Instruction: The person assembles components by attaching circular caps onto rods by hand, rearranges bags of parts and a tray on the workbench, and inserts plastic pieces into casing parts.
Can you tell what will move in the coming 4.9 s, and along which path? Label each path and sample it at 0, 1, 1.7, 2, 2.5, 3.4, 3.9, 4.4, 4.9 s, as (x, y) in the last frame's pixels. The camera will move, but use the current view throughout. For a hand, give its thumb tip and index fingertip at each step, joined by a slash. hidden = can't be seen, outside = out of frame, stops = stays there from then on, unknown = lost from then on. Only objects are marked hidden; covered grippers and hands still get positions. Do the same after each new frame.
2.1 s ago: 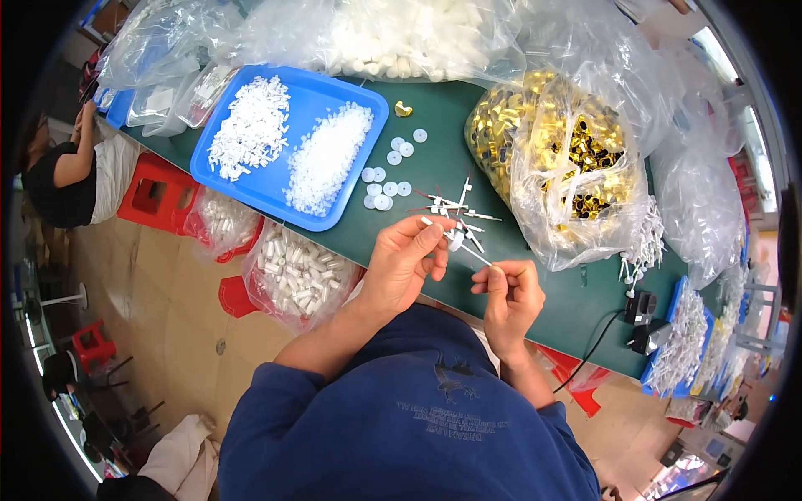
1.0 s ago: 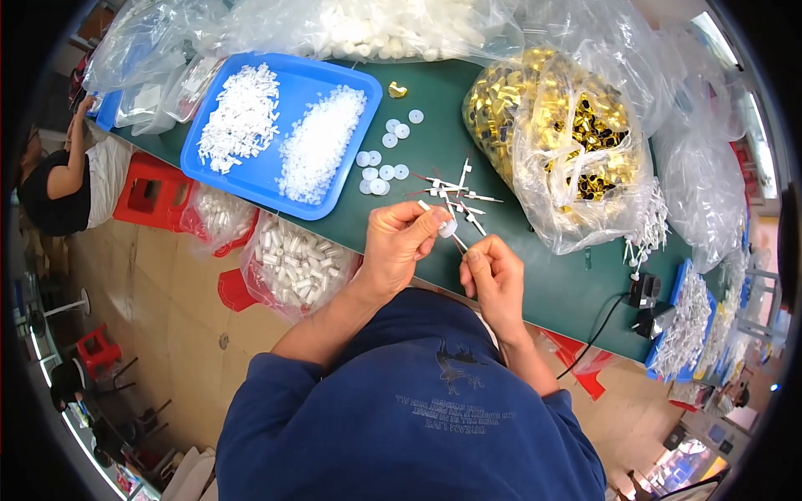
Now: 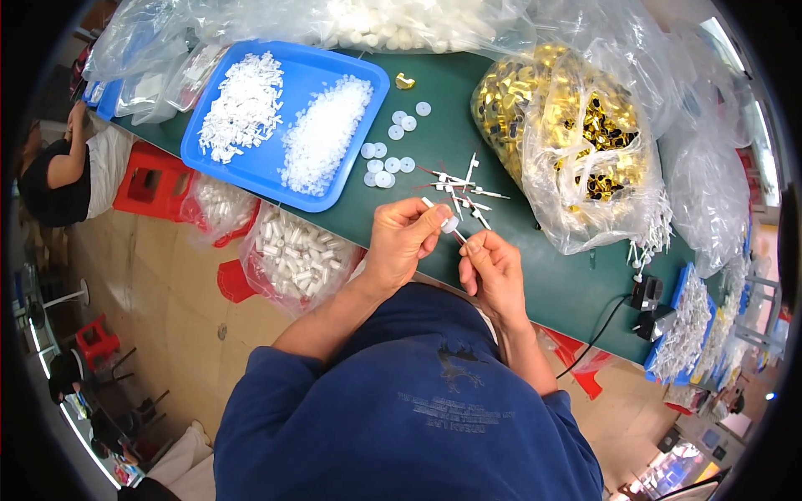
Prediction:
left hand: (443, 208)/(450, 217) (450, 208)/(458, 217) (435, 203)/(442, 212) (436, 214)/(444, 223) (443, 201)/(447, 221) (442, 204)/(449, 213) (433, 195)/(448, 198) (438, 202)/(451, 207) (442, 203)/(451, 210)

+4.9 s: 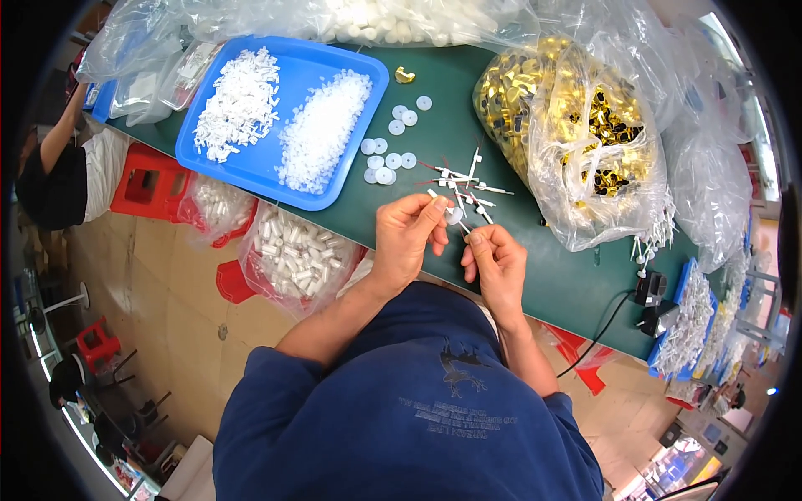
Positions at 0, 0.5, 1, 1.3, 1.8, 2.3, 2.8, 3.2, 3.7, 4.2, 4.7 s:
white plastic rod with collar: (440, 200) (439, 201) (437, 204) (435, 200) (437, 204) (411, 181) (458, 209) (426, 166) (450, 164) (503, 70) hidden
translucent round cap: (455, 215) (454, 216) (451, 219) (451, 214) (451, 220) (429, 194) (479, 223) (504, 220) (508, 221) hidden hidden
thin clear tube: (467, 232) (468, 233) (464, 232) (466, 229) (462, 235) (484, 232) (490, 244) (494, 253) (499, 264) stops
left hand: (442, 202)/(451, 208) (442, 203)/(452, 212) (443, 207)/(451, 214) (440, 202)/(448, 208) (442, 207)/(450, 213) (409, 180)/(425, 188) (460, 209)/(468, 215) (422, 157)/(438, 166) (437, 158)/(462, 167) (501, 66)/(519, 73) unknown
right hand: (470, 237)/(466, 245) (473, 239)/(470, 244) (470, 237)/(463, 246) (473, 235)/(474, 237) (467, 240)/(460, 249) (493, 249)/(492, 252) (456, 234)/(474, 205) (492, 225)/(503, 209) (500, 226)/(510, 209) (486, 232)/(496, 217) (485, 228)/(494, 213)

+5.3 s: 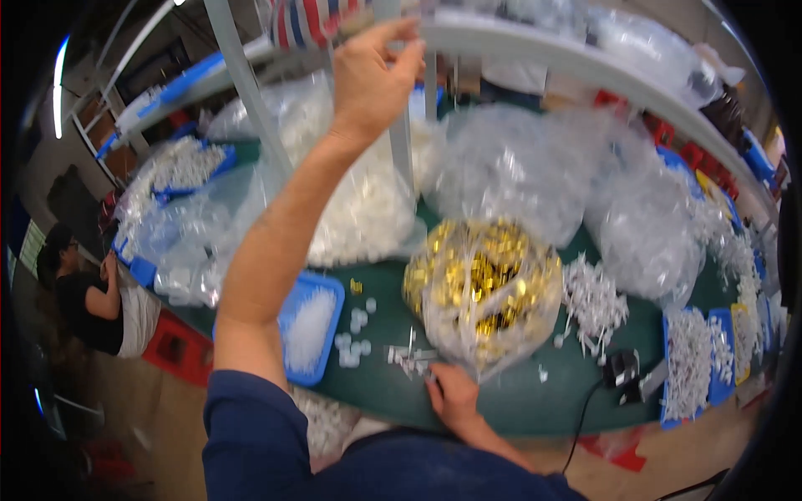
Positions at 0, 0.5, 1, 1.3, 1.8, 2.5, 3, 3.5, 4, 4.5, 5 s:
thin clear tube: (451, 400) (451, 400) (451, 400) (453, 402) (449, 401) (670, 346) (629, 347) (576, 344) (573, 332) hidden hidden
left hand: (421, 47)/(419, 24) (385, 364)/(390, 347) (448, 405)/(443, 402) (443, 408)/(440, 406) (437, 397)/(443, 383) (388, 358)/(385, 339) outside/(595, 450) outside (250, 449)/(178, 368) (373, 376)/(375, 355) (404, 384)/(405, 371)
right hand: (429, 380)/(433, 367) (463, 369)/(469, 354) (479, 385)/(480, 378) (466, 402)/(472, 395) (458, 408)/(463, 404) (669, 352)/(673, 348) (617, 347)/(625, 339) (580, 358)/(583, 350) (579, 338)/(581, 330) (442, 402)/(442, 388) (426, 380)/(430, 375)

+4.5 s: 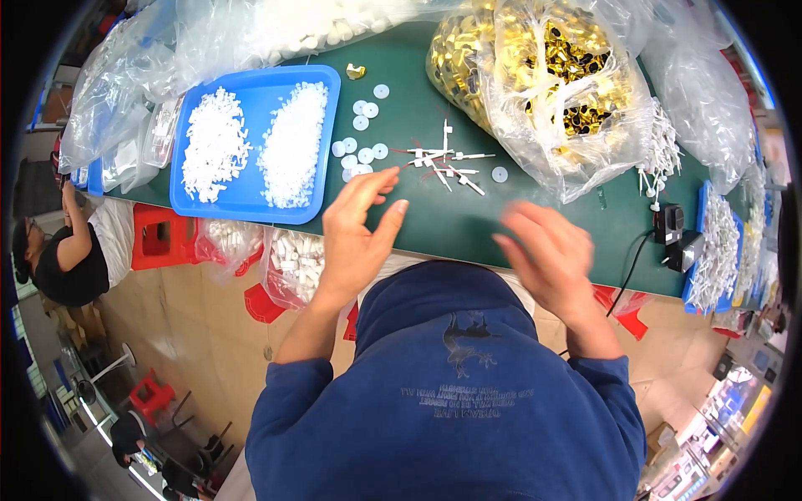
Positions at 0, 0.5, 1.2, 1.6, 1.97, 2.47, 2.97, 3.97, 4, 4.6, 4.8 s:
translucent round cap: (500, 174) (500, 174) (500, 174) (500, 174) (497, 180) (471, 194) (473, 207) (478, 221) stops
white rod with red wire: (469, 183) (468, 192) (464, 218) (520, 221) (536, 218) (506, 218) (501, 222) (494, 222) stops
left hand: (397, 203)/(397, 171) (440, 209)/(440, 189) (442, 204)/(455, 205) (455, 182)/(458, 177) (494, 188)/(498, 163) (459, 194)/(474, 178) (470, 214)/(479, 195) (470, 220)/(481, 210) stops
right hand: (503, 237)/(508, 218) (471, 200)/(477, 193) (462, 221)/(466, 218) (515, 223)/(517, 218) (532, 218)/(535, 213) (506, 218)/(508, 211) (503, 225)/(505, 219) (496, 229)/(498, 223) stops

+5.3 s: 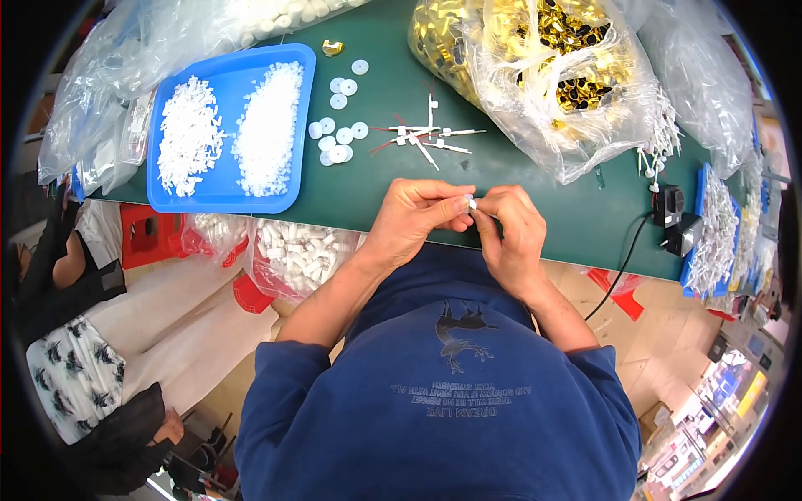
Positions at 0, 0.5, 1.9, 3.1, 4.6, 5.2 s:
translucent round cap: (469, 203) (459, 194) (404, 186) (411, 170) (417, 176) (433, 189)
white rod with red wire: (477, 205) (476, 198) hidden (447, 126) stops
white rod with red wire: (447, 147) (447, 147) hidden (457, 186) stops
left hand: (462, 203)/(471, 191) (454, 199)/(461, 184) (416, 186)/(420, 175) (407, 173)/(416, 143) (408, 181)/(420, 160) (427, 195)/(435, 176)
right hand: (476, 208)/(482, 207) (502, 211)/(505, 203) (465, 159)/(461, 146) (472, 191)/(469, 180) (469, 195)/(470, 190) (465, 197)/(464, 191)

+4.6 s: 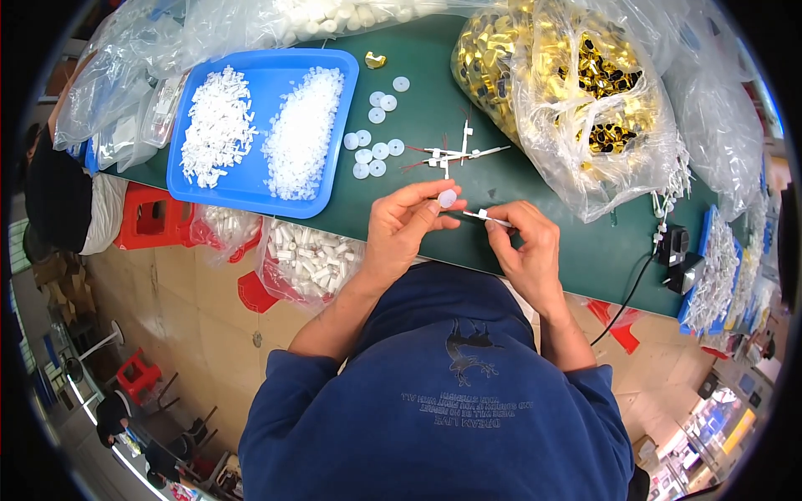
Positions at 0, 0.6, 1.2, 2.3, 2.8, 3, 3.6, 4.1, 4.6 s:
translucent round cap: (447, 198) (461, 212) (454, 228) hidden hidden hidden hidden hidden hidden
white rod with red wire: (481, 153) (481, 153) hidden (477, 155) (490, 198) (490, 210) (479, 220) (477, 224) (473, 232)
white rod with red wire: (487, 217) (483, 216) (461, 231) hidden hidden hidden hidden hidden hidden
translucent round cap: (377, 168) (377, 168) (377, 168) (377, 168) (381, 173) (422, 192) (441, 201) (461, 216) (465, 228)
left hand: (438, 202)/(451, 182) (454, 217)/(463, 200) (445, 232)/(457, 218) (381, 184)/(373, 161) (382, 180)/(379, 160) (418, 197)/(424, 176) (430, 201)/(443, 187) (453, 222)/(461, 206) (458, 230)/(467, 218)
right hand: (494, 222)/(496, 217) (490, 223)/(491, 217) (469, 238)/(479, 239) (495, 165)/(487, 149) (496, 205)/(499, 194) (491, 215)/(492, 201) (489, 226)/(484, 209) (481, 228)/(479, 216) (475, 233)/(476, 230)

